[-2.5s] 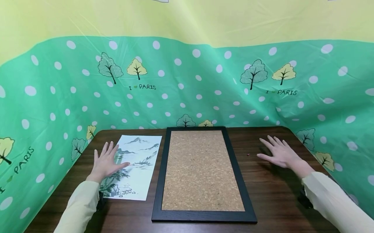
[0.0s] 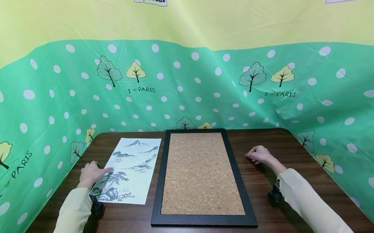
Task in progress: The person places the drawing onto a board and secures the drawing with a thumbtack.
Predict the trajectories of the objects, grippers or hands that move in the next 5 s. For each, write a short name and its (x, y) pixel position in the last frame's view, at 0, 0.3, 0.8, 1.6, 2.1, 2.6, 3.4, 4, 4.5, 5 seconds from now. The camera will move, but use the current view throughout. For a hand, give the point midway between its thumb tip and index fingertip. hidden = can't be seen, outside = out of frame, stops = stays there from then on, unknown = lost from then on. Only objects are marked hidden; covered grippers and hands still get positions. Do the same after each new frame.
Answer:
ink landscape drawing on white paper: (131, 168) (131, 168) (130, 167) (126, 164) (120, 158) (141, 153) (183, 156) (199, 168) stops
left hand: (107, 168) (109, 169) (109, 173) (104, 173) (98, 167) (118, 160) (161, 163) (178, 171) stops

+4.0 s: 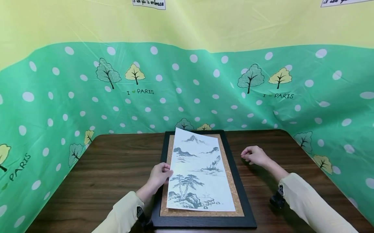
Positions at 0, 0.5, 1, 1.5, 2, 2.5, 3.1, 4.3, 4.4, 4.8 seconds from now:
red thumbtack: (241, 155) (242, 155) (242, 156) (243, 155) (240, 149) (230, 138) (214, 136) (197, 142) stops
left hand: (177, 172) (176, 173) (176, 173) (165, 168) (166, 173) stops
right hand: (249, 157) (250, 157) (250, 157) (251, 156) (248, 150) (237, 140) (220, 138) (203, 143) stops

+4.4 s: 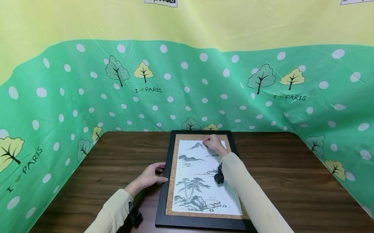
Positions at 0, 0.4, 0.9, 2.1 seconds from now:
right hand: (209, 143) (210, 143) (210, 143) (234, 143)

